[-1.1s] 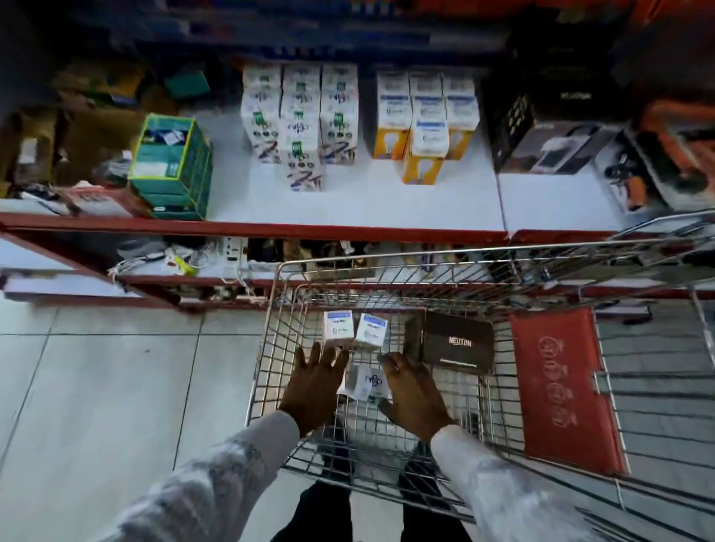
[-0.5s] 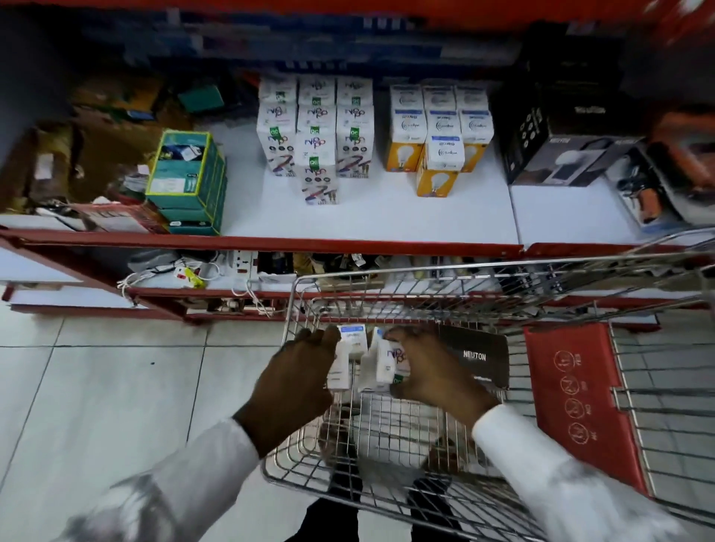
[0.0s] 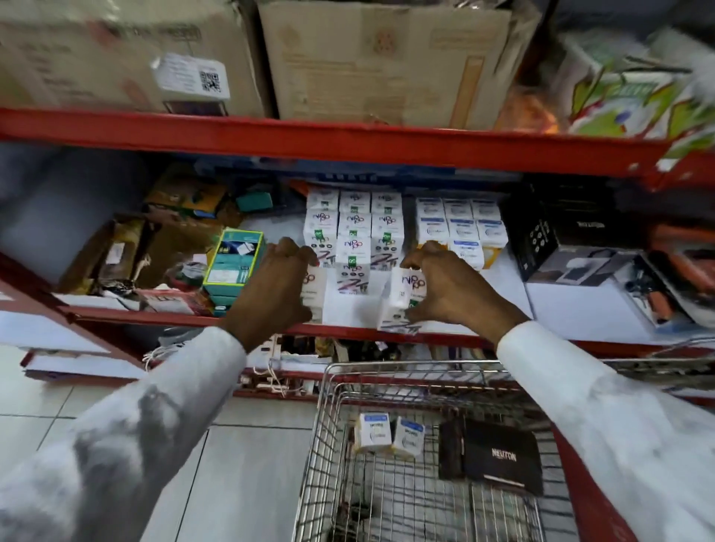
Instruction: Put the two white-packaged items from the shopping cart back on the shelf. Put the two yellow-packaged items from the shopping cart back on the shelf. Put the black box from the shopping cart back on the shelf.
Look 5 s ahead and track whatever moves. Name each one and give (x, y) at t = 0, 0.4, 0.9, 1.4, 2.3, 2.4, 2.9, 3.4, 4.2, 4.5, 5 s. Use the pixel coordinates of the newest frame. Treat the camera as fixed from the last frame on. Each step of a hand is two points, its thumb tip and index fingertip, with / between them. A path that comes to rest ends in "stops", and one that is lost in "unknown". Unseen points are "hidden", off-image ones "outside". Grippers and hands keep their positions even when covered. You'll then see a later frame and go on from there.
white Nippo bulb box: (314, 293) (320, 264) (328, 264) (319, 264) stops
white Nippo bulb box: (403, 296) (387, 266) stops
yellow and white bulb box: (372, 432) (372, 432) (372, 432) (387, 430) (415, 389) (430, 358) (433, 271) (436, 263) stops
yellow and white bulb box: (408, 437) (408, 437) (408, 437) (411, 436) (486, 377) (515, 349) (505, 271) (494, 265) stops
black Neuton box: (494, 454) (494, 454) (494, 454) (494, 454) (494, 454) (494, 454) (494, 454) (494, 454) (502, 454) (515, 443) (647, 334)
left hand: (306, 318)/(311, 263) (315, 280)/(318, 236) (320, 277)/(325, 239) (388, 437)/(389, 400) (440, 417)/(424, 362) (459, 382)/(438, 326) (446, 282)/(437, 246) (439, 273)/(433, 243) (483, 459)/(473, 456) (511, 447)/(499, 441) (614, 327)/(616, 322)
right hand: (407, 321)/(404, 268) (391, 282)/(392, 243) (387, 282)/(385, 239) (428, 436)/(423, 401) (506, 410)/(493, 355) (534, 379)/(522, 323) (520, 281)/(511, 248) (508, 275)/(499, 239) (545, 454)/(551, 472) (564, 452)/(552, 460) outside

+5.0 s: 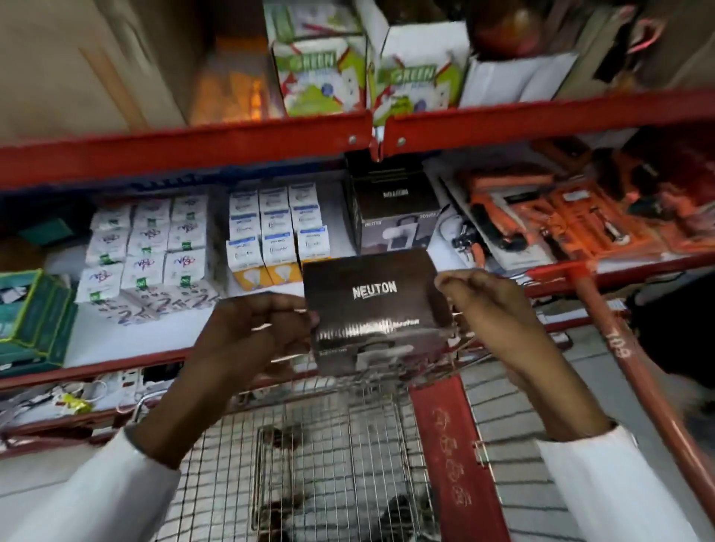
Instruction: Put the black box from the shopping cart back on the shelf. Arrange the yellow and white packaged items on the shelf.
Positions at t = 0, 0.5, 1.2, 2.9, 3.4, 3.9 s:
yellow and white bulb box: (314, 248) (314, 248) (314, 248) (311, 252) (294, 248) (287, 252)
black Neuton box: (377, 310) (414, 255) (409, 253) (419, 253) stops
left hand: (311, 318)/(315, 311) (393, 260)/(380, 255) (385, 269)/(370, 249) (245, 253)/(241, 270) (198, 283)/(208, 303) (88, 289)/(90, 298)
right hand: (437, 281)/(428, 284) (446, 238)/(447, 254) (445, 253)/(442, 235) (307, 246)/(307, 255) (285, 261)/(290, 251) (181, 274)/(216, 272)

